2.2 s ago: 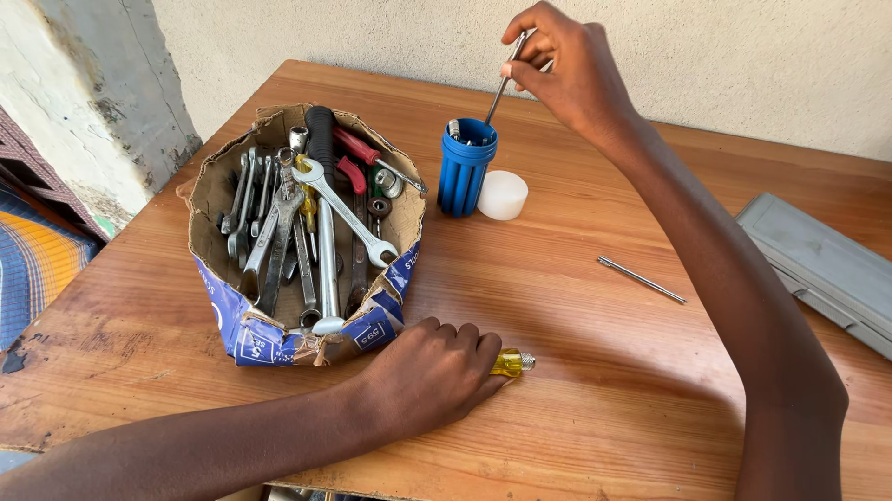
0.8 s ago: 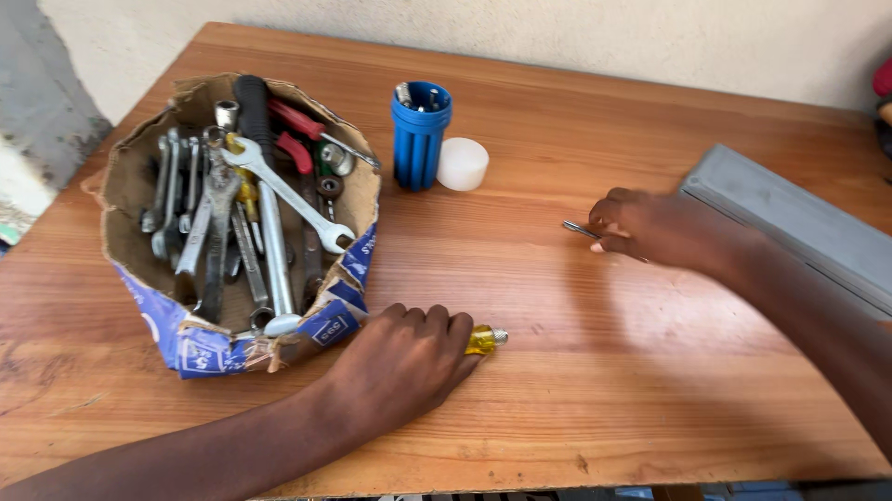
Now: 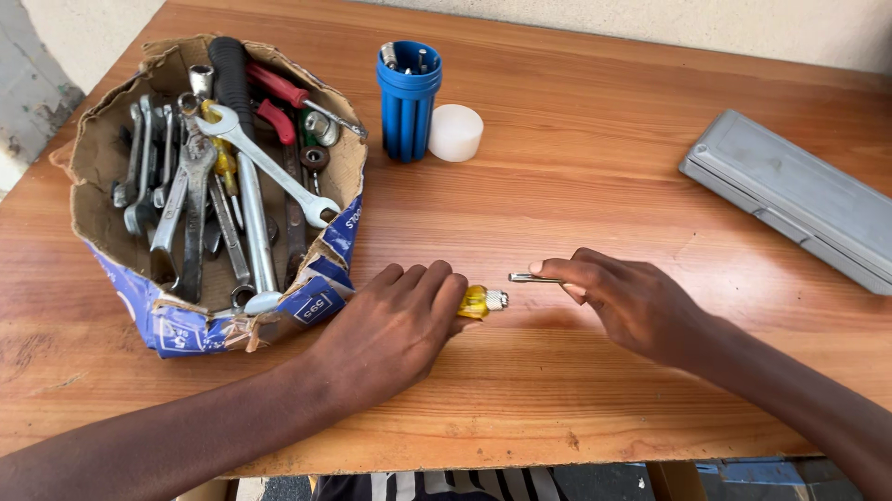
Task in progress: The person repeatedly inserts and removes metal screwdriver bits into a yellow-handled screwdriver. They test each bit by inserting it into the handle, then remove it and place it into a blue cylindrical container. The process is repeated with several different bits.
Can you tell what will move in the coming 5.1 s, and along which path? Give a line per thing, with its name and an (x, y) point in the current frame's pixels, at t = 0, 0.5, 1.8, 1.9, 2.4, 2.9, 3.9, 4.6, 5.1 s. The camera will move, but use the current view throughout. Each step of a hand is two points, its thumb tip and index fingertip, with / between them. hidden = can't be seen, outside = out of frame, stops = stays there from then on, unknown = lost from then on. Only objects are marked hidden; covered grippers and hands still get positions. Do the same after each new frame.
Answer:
yellow screwdriver handle: (470, 302) (458, 293) (470, 297) (470, 297) (471, 303) (467, 310) (461, 309) (467, 315) (473, 321)
metal screwdriver bit: (546, 280) (544, 301) (530, 310) (525, 300) (524, 289) (505, 297) (520, 285) (510, 302) (512, 304)
left hand: (460, 324)/(447, 293) (447, 313)/(446, 278) (441, 310)/(442, 290) (440, 309)/(440, 291) (435, 312)/(435, 298) (443, 316)/(434, 307) (454, 328)/(433, 312) (462, 328)/(429, 312) (458, 337)/(430, 317)
right hand: (583, 293)/(551, 267) (572, 316)/(537, 291) (577, 317)/(542, 289) (571, 311)/(541, 288) (571, 320)/(529, 290) (567, 332)/(539, 308) (563, 318)/(540, 302) (550, 343)/(527, 315) (546, 347)/(526, 305)

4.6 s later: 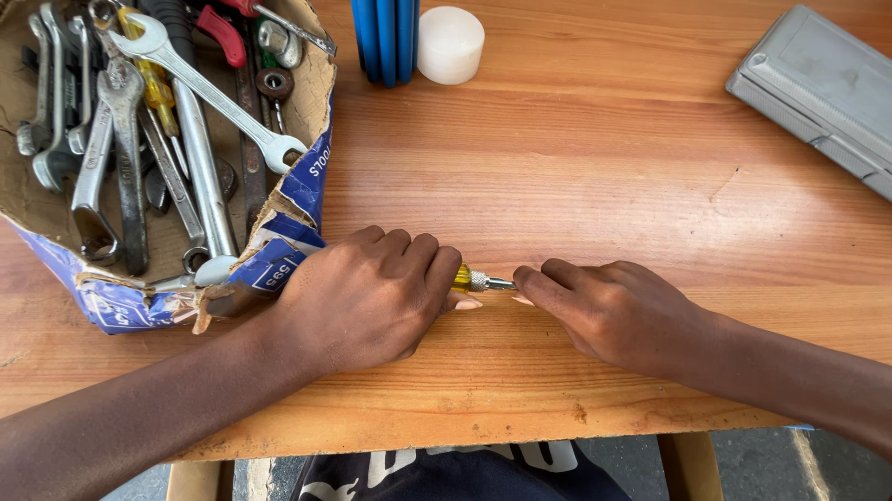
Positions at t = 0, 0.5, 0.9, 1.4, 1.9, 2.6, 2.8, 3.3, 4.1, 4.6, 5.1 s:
yellow screwdriver handle: (460, 277) (468, 283) (470, 284) (484, 297) (479, 293) (493, 307) (488, 302) (479, 298) (493, 313) stops
metal screwdriver bit: (505, 284) (516, 286) (526, 283) (519, 297) (524, 301) (530, 307) hidden hidden hidden (525, 311) hidden
left hand: (454, 292)/(418, 274) (451, 301)/(419, 280) (457, 309)/(426, 289) (462, 309)/(434, 293) (454, 304)/(429, 293) (441, 302)/(429, 297) (442, 298)/(429, 292) (442, 300)/(421, 293) (448, 304)/(428, 305) stops
right hand: (554, 304)/(528, 274) (549, 310)/(527, 264) (565, 304)/(538, 267) (539, 300)/(530, 276) (517, 322)/(510, 274) (512, 323)/(523, 293) (515, 321)/(509, 277) (514, 330)/(510, 289) (509, 334)/(503, 288) (512, 320)/(518, 289) (515, 322)/(507, 282)

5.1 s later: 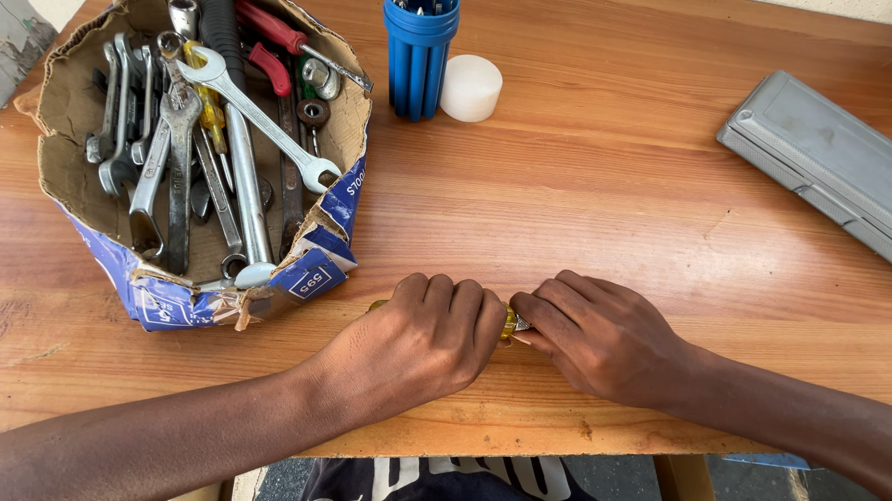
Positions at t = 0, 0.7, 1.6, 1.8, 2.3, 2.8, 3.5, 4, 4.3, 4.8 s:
yellow screwdriver handle: (507, 323) (508, 323) (491, 301) (498, 296) (630, 208) (780, 185) (747, 161) (701, 169) (666, 174) (632, 194)
metal screwdriver bit: hidden hidden (473, 134) (444, 141) (476, 164) (598, 240) (579, 240) (538, 214) (514, 222) (507, 221)
left hand: (462, 313)/(447, 311) (475, 337)/(449, 323) (501, 286)/(485, 254) (501, 284)/(479, 257) (492, 291)/(490, 271) (503, 326)/(514, 275) (500, 333)/(503, 276) (501, 332)/(499, 280) (465, 271)/(462, 218) (403, 260)/(444, 235)
right hand: (528, 337)/(521, 298) (533, 333)/(533, 298) (519, 351)/(525, 292) (517, 366)/(528, 295) (681, 237)/(673, 206) (875, 157)/(849, 150) (766, 174)/(825, 88) (706, 157)/(761, 127) (685, 176)/(704, 146) (647, 170)/(661, 192)

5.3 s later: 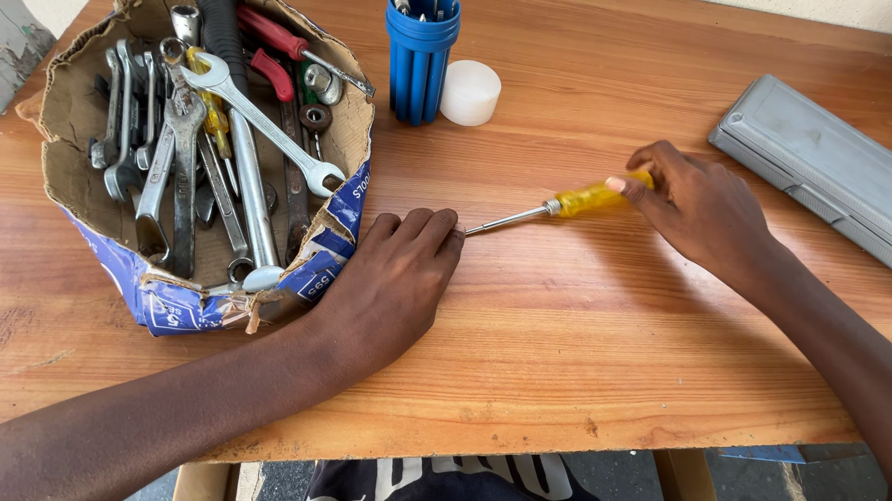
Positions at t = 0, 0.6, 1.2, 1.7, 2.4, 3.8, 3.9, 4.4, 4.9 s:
yellow screwdriver handle: (602, 193) (593, 191) (584, 182) (583, 182) (537, 262) (534, 280) (535, 277) (565, 236) (566, 248)
metal screwdriver bit: (503, 221) (497, 209) (491, 211) (490, 209) hidden hidden hidden (433, 219) (413, 228)
left hand: (424, 268)/(446, 235) (419, 269)/(441, 213) (416, 269)/(433, 224) (422, 269)/(436, 220) (460, 281)/(472, 242) (458, 291)/(455, 268) (467, 301)/(458, 265) (480, 304)/(484, 234) (472, 306)/(494, 242)
right hand: (615, 188)/(637, 168) (613, 204)/(610, 176) (607, 200)/(609, 162) (596, 202)/(595, 159) (555, 278)/(576, 237) (561, 290)/(557, 264) (563, 285)/(559, 263) (597, 241)/(591, 233) (596, 252)/(594, 239)

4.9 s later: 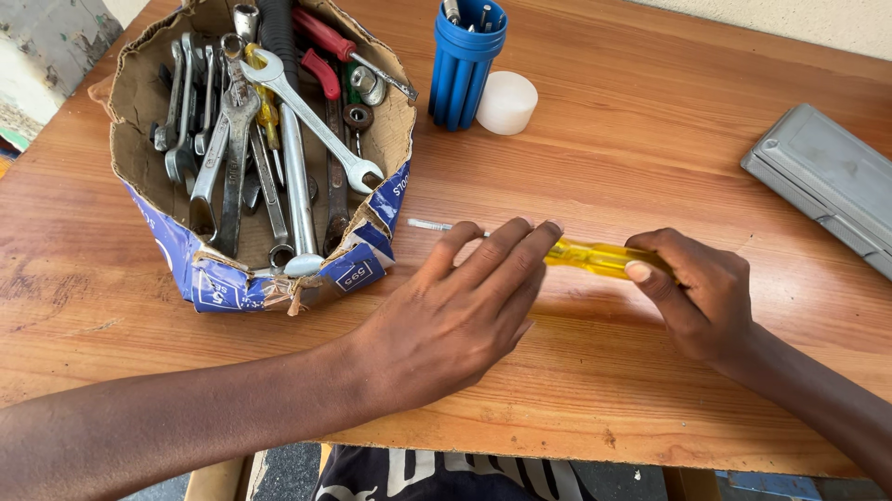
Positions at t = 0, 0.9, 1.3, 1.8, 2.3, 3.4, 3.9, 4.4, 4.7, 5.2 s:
yellow screwdriver handle: (602, 259) (575, 291) (571, 295) (568, 287) (571, 284) (645, 275) (638, 269) (605, 287) (585, 323) (580, 271)
metal screwdriver bit: (449, 228) (410, 274) (390, 298) hidden hidden (534, 290) (545, 293) (534, 287) (541, 313) (529, 275)
left hand: (507, 310)/(535, 247) (491, 292)/(491, 275) (473, 300)/(478, 266) (479, 284)/(473, 276) (469, 279)/(473, 273) (518, 299)/(483, 299) (494, 297)/(487, 306) (500, 285)/(478, 291) (503, 308)/(488, 309) (479, 296)/(501, 270)
right hand: (634, 265)/(631, 251) (603, 296)/(594, 282) (602, 293)/(587, 291) (595, 292)/(587, 281) (600, 285)/(596, 277) (677, 274)/(669, 249) (675, 286)/(662, 242) (596, 312)/(587, 260) (577, 343)/(565, 292) (580, 257)/(566, 244)

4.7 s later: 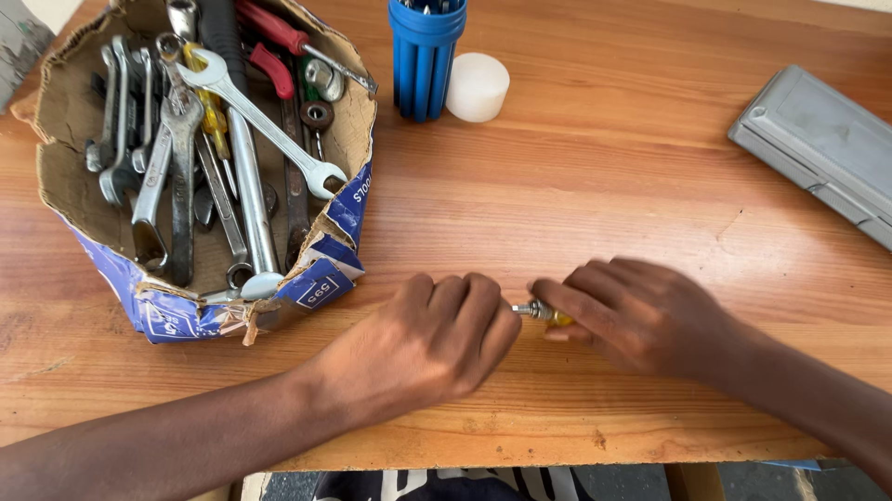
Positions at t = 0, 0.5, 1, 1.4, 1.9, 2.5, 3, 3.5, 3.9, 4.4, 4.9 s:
yellow screwdriver handle: (562, 317) (555, 263) (638, 173) (571, 257) (564, 261) (596, 251) (596, 251) (592, 257) (551, 264) (528, 270) (521, 271)
metal screwdriver bit: (517, 309) (503, 271) (481, 244) (493, 261) (496, 272) (544, 246) (584, 224) (737, 100) outside outside outside
left hand: (477, 308)/(461, 310) (453, 296)/(474, 268) (445, 262)/(444, 256) (453, 281)/(457, 272) (461, 291)/(459, 279) (492, 349)/(473, 343) (502, 324)/(526, 279) (520, 270)/(523, 242) (466, 285)/(474, 269) (446, 298)/(449, 287) (452, 315)/(452, 298)
right hand: (556, 336)/(541, 285) (555, 248)/(539, 236) (630, 193)/(639, 157) (566, 274)/(559, 238) (561, 288)/(548, 241) (540, 383)/(547, 346) (646, 225)/(634, 211) (701, 112)/(721, 86) outside outside outside

